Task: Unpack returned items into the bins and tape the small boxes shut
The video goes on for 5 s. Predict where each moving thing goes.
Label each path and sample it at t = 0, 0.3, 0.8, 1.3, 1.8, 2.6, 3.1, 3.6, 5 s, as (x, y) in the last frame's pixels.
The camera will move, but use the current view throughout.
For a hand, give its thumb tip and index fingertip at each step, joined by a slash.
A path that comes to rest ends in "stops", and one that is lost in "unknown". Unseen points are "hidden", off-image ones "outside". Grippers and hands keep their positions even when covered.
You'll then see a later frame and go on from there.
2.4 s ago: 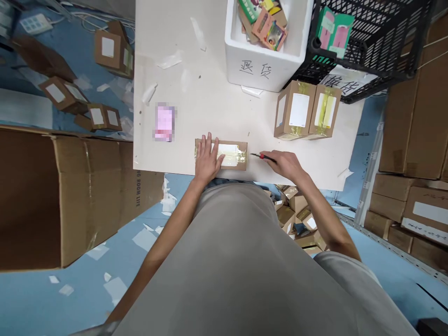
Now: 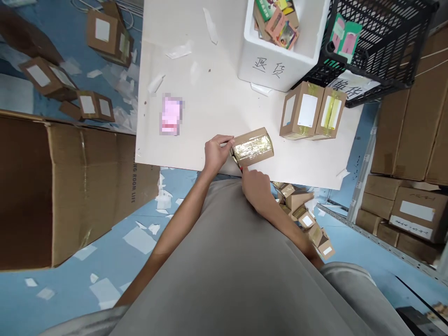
small taped cardboard box: (252, 148) (254, 142) (261, 154) (258, 150) (257, 150) (241, 153) (237, 155) (242, 152) (241, 149)
red and black utility knife: (241, 168) (254, 171) (288, 149) (285, 161) (282, 155) (284, 161) (266, 159) (283, 155) (290, 167)
left hand: (234, 138)/(235, 139) (235, 138)/(234, 137) (249, 140)/(252, 136) (268, 158)/(272, 153) (269, 158)/(274, 153) (237, 163)/(240, 153) (216, 158)/(213, 153) (219, 152)/(214, 150) (225, 164)/(216, 142)
right hand: (247, 174)/(244, 173) (254, 177)/(253, 175) (284, 149)/(280, 146) (279, 161)/(278, 154) (281, 160)/(279, 157) (279, 156)/(275, 157) (264, 151)/(260, 156) (281, 158)/(285, 153) (265, 129)/(261, 133)

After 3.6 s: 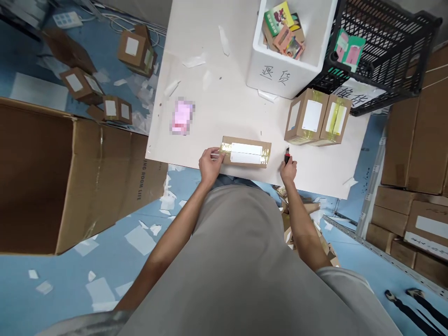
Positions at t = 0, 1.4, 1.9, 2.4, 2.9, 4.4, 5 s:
small taped cardboard box: (246, 153) (246, 150) (248, 151) (250, 151) (248, 152) (250, 164) (258, 168)
red and black utility knife: (287, 159) (291, 167) stops
translucent bubble wrap sleeve: hidden (247, 148) (247, 148) (247, 148) (253, 151) (262, 152) (309, 182)
turquoise children's picture book: hidden hidden hidden hidden hidden (262, 139) (272, 137)
left hand: (224, 152)/(220, 150) (229, 164)/(222, 142) (241, 162)/(247, 160) (223, 158)/(226, 153) (248, 152)/(254, 149) (251, 136)/(244, 135) (255, 140)/(246, 134)
right hand: (285, 162)/(290, 158) (270, 132)/(266, 136) (253, 156)/(251, 158) (264, 167)/(267, 158) (262, 167)/(266, 155) (263, 160)/(271, 147) (295, 135)/(291, 134)

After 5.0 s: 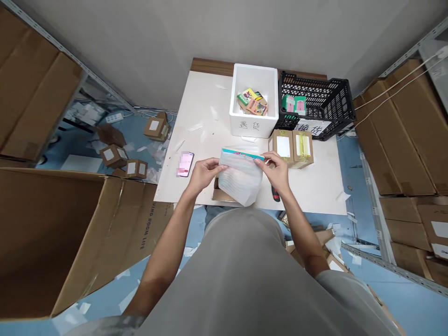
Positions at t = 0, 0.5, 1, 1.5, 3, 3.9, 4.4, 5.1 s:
turquoise children's picture book: (242, 163) (246, 166) (297, 148) (246, 181) (249, 156) (239, 146) (248, 153) (241, 150)
left hand: (229, 167)/(226, 165) (234, 168)/(231, 162) (220, 174)/(228, 174) (232, 180)/(229, 162) (240, 156)/(241, 154) (238, 154)/(236, 149) (232, 158)/(228, 151) (241, 159)/(239, 156)
right hand: (255, 159)/(256, 160) (251, 164)/(251, 167) (322, 157)/(331, 164) (260, 181)/(260, 185) (262, 145)/(260, 143) (245, 156)/(247, 148) (258, 155)/(255, 155) (239, 161)/(242, 152)

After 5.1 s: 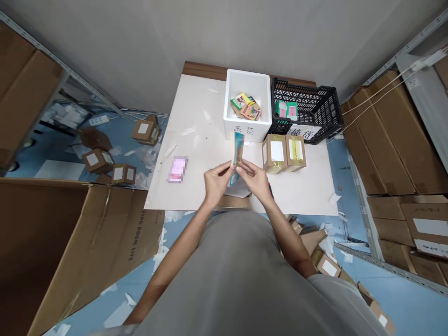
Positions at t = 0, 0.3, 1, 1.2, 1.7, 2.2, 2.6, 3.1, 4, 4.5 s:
translucent bubble wrap sleeve: (239, 189) (239, 189) (239, 189) (239, 189) (239, 189) (239, 189) (239, 189) (236, 185) (233, 181) (237, 189)
turquoise children's picture book: (237, 157) (240, 159) (243, 167) (240, 168) (240, 160) (237, 149) (237, 177) (245, 179) (247, 110) (247, 110)
left hand: (237, 166)/(235, 162) (241, 171)/(236, 160) (221, 165)/(220, 165) (217, 164)/(218, 167) (222, 165)/(222, 159) (223, 150)/(218, 157) (217, 162)/(221, 168) (240, 177)/(237, 170) (215, 190)/(211, 190) (216, 188)/(216, 185)
right hand: (236, 167)/(237, 158) (249, 163)/(244, 159) (255, 166)/(256, 164) (258, 165)/(255, 167) (263, 160)/(257, 156) (256, 154)/(254, 163) (266, 167)/(252, 170) (262, 177)/(261, 169) (248, 192)/(251, 192) (252, 203)/(249, 208)

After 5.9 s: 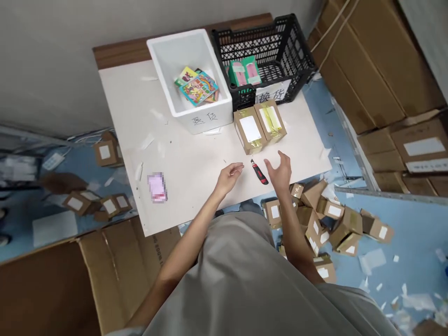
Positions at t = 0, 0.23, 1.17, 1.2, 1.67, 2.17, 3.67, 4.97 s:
small taped cardboard box: (249, 131) (249, 126) (212, 159) (208, 163) (204, 181) (207, 179) (210, 185) (213, 185)
left hand: (242, 169)/(244, 165) (231, 168)/(231, 164) (190, 180)/(183, 169) (189, 183)/(180, 170) (194, 198)/(186, 183) (193, 193)/(192, 183) (190, 194)/(193, 195) (199, 194)/(198, 195)
right hand: (267, 159)/(276, 151) (246, 148)/(259, 135) (226, 173)/(229, 159) (223, 177)/(226, 162) (220, 192)/(231, 169) (224, 185)/(228, 180) (227, 174)/(231, 176) (229, 178)/(233, 176)

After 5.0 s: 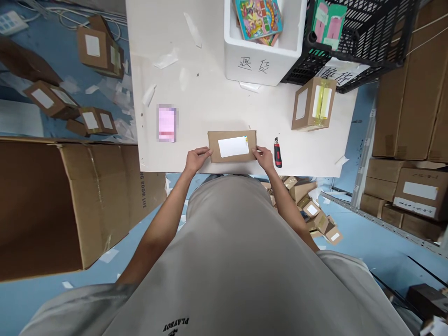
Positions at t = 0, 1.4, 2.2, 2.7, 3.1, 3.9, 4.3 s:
small taped cardboard box: (232, 147) (245, 141) (216, 140) (234, 142) (234, 138) (233, 142) (235, 143)
left hand: (214, 150)/(211, 151) (233, 149)/(229, 145) (197, 147)/(195, 148) (217, 146)/(214, 148) (210, 131)/(207, 133) (238, 128)/(235, 117) (297, 134)/(300, 125)

